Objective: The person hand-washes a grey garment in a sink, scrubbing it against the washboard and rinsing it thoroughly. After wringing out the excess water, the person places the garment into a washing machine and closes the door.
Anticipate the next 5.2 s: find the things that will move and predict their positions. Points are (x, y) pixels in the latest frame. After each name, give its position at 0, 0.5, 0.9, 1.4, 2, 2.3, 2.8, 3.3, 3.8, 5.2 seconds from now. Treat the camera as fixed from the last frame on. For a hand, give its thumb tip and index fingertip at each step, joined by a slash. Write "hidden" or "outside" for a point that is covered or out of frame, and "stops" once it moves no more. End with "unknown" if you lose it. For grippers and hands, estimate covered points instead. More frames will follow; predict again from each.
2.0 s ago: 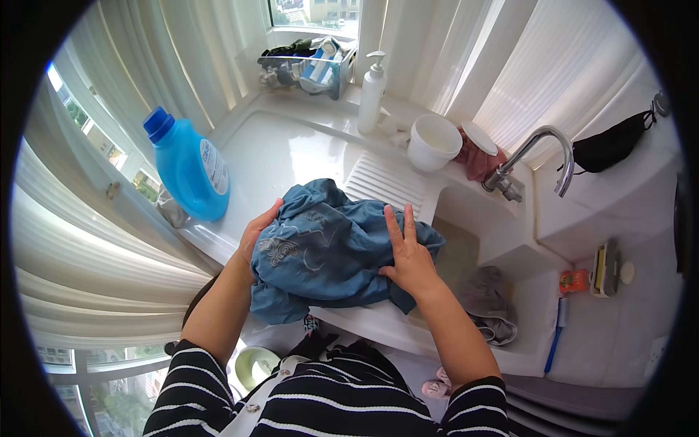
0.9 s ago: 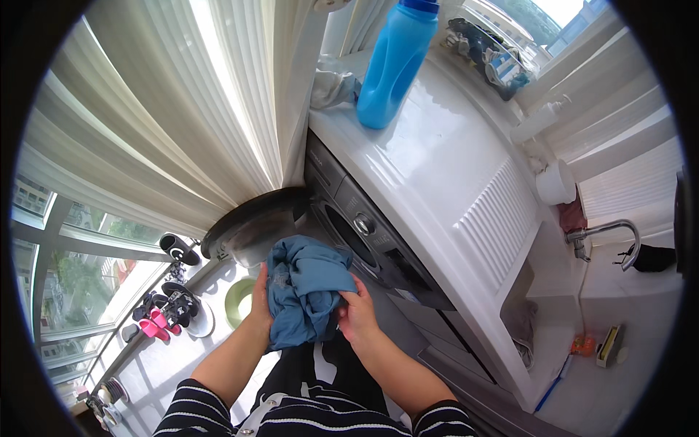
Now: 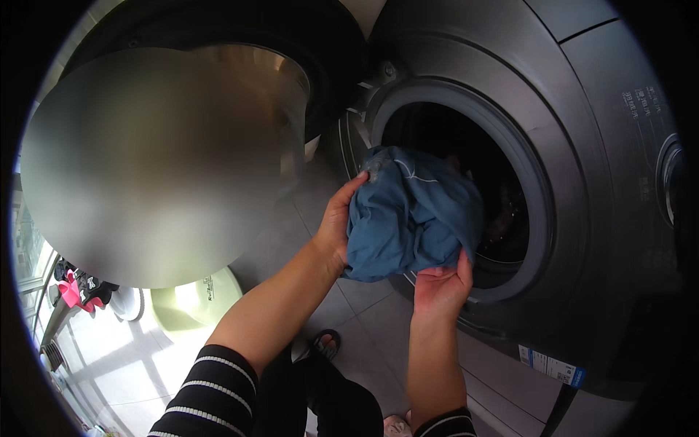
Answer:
blue garment: (413, 214) (473, 184) hidden hidden hidden hidden hidden hidden hidden hidden
grey garment: (602, 391) (602, 391) (602, 391) (602, 391) (593, 393) (636, 350) (599, 314) (632, 383) (626, 370) (572, 356)
left hand: (364, 170)/(398, 179) (438, 148)/(426, 147) (628, 361)/(609, 342) unknown
right hand: (469, 247)/(461, 230) (488, 217)/(507, 226) (515, 407)/(539, 346) unknown

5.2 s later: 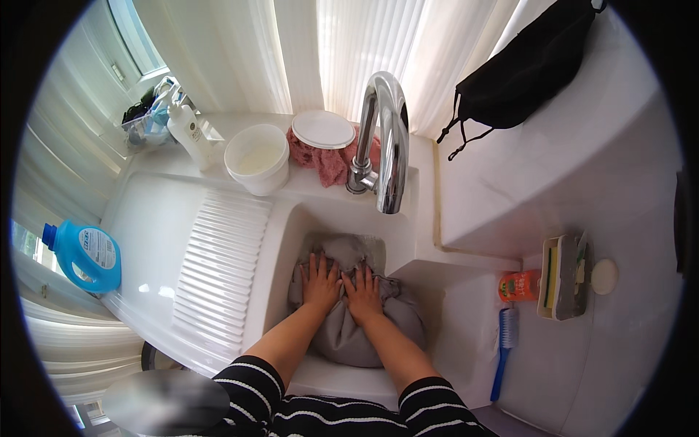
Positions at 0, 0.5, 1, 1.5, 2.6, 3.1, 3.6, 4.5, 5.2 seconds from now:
grey garment: (352, 311) (352, 300) (355, 328) (380, 360) (344, 308) (342, 315) (347, 321) (345, 301) (342, 321)
left hand: (341, 280)/(335, 260) (340, 266)/(335, 242) (311, 281)/(306, 269) (323, 278)/(338, 264) (335, 280)/(331, 263) (309, 243)/(330, 253) (315, 271)/(326, 279) (337, 278)/(329, 255) (326, 267)/(335, 270)
right hand: (346, 295)/(344, 272) (353, 284)/(357, 260) (410, 293)/(410, 288) (527, 311)/(522, 281) (346, 273)/(347, 263) (326, 275)/(333, 270) (315, 296)/(323, 293) (341, 281)/(347, 258) (331, 313)/(325, 295)

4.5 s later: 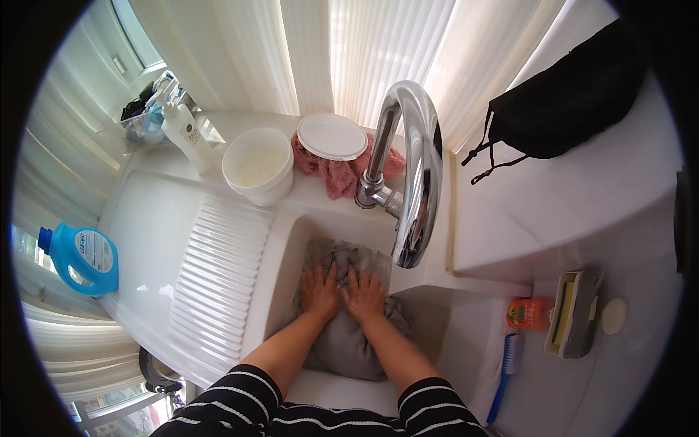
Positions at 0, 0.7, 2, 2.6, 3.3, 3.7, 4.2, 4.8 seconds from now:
grey garment: (347, 315) (344, 333) (344, 313) (346, 321) (358, 333) (355, 341) (349, 348) (354, 359)
left hand: (340, 288)/(333, 264) (329, 278)/(338, 282) (328, 261)/(317, 254) (335, 283)/(335, 267) (324, 284)/(340, 287) (328, 287)/(338, 296) (326, 299)/(338, 309) (369, 323)/(368, 309)
right hand: (344, 292)/(351, 268) (332, 329)/(327, 309) (368, 255)/(382, 245) (346, 292)/(348, 274) (321, 298)/(331, 288) (325, 310)/(336, 307) (322, 316)/(330, 309) (376, 313)/(378, 284)

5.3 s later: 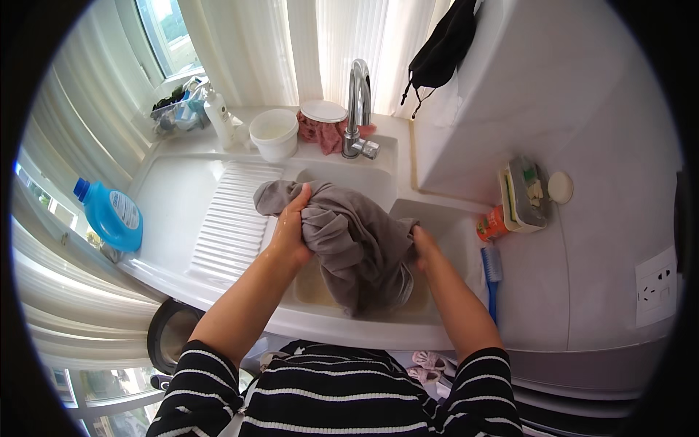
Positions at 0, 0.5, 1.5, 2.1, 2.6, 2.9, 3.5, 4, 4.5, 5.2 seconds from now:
grey garment: (349, 243) (344, 256) (343, 266) (347, 270) (341, 268) (337, 267) (343, 256) (344, 270) (339, 258) (342, 269)
left hand: (306, 186)/(329, 194) (326, 248)/(328, 224) (316, 219)/(338, 227) (327, 228)/(337, 235) (331, 248)/(329, 230) (329, 242)/(323, 228) (325, 229)/(338, 229) (321, 230)/(332, 233) (321, 226)/(317, 217) (316, 222)/(326, 223)
right hand: (399, 231)/(392, 232) (350, 235)/(349, 216) (319, 245)/(325, 241) (321, 233)/(327, 241) (338, 253)/(342, 227) (341, 250)/(340, 223) (357, 237)/(350, 227) (325, 238)/(332, 240) (339, 223)/(349, 208) (318, 241)/(319, 233)

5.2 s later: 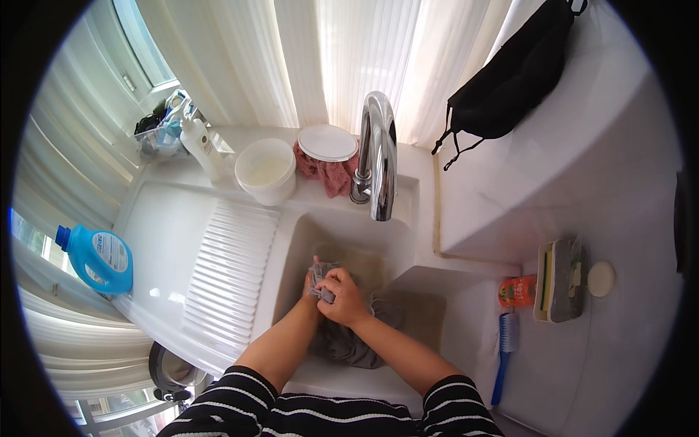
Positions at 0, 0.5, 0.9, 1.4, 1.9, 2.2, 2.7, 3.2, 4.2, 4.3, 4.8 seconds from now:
left hand: (323, 264)/(334, 265) (322, 278)/(333, 283) (331, 275)/(339, 282) (341, 294)/(340, 273) (334, 298)/(332, 279) (323, 271)/(335, 273) (321, 276)/(336, 289) (332, 277)/(340, 284) (323, 259)/(339, 262) (326, 265)/(342, 269) (337, 276)/(347, 285)
right hand: (324, 293)/(325, 285) (323, 298)/(332, 300) (340, 279)/(347, 285) (349, 303)/(350, 274) (352, 303)/(362, 274) (345, 308)/(351, 294) (322, 312)/(335, 303) (337, 279)/(347, 277) (321, 299)/(328, 283) (318, 299)/(329, 287) (340, 291)/(349, 287)

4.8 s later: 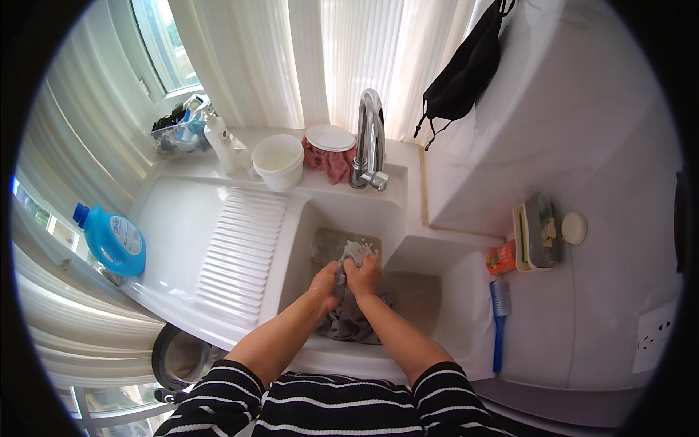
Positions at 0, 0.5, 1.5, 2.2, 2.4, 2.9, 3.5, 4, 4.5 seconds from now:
left hand: (335, 257)/(344, 264) (329, 252)/(324, 253) (337, 316)/(330, 311) (340, 273)/(323, 270) (325, 260)/(322, 265) (321, 257)/(334, 260) (341, 277)/(330, 261) (318, 254)/(337, 254) (327, 255)/(339, 258)
right hand: (339, 268)/(346, 266) (351, 246)/(360, 243) (366, 301)/(365, 290) (348, 286)/(359, 274) (345, 274)/(354, 263) (317, 274)/(321, 266) (345, 273)/(353, 255) (322, 273)/(332, 276) (334, 262)/(342, 266)

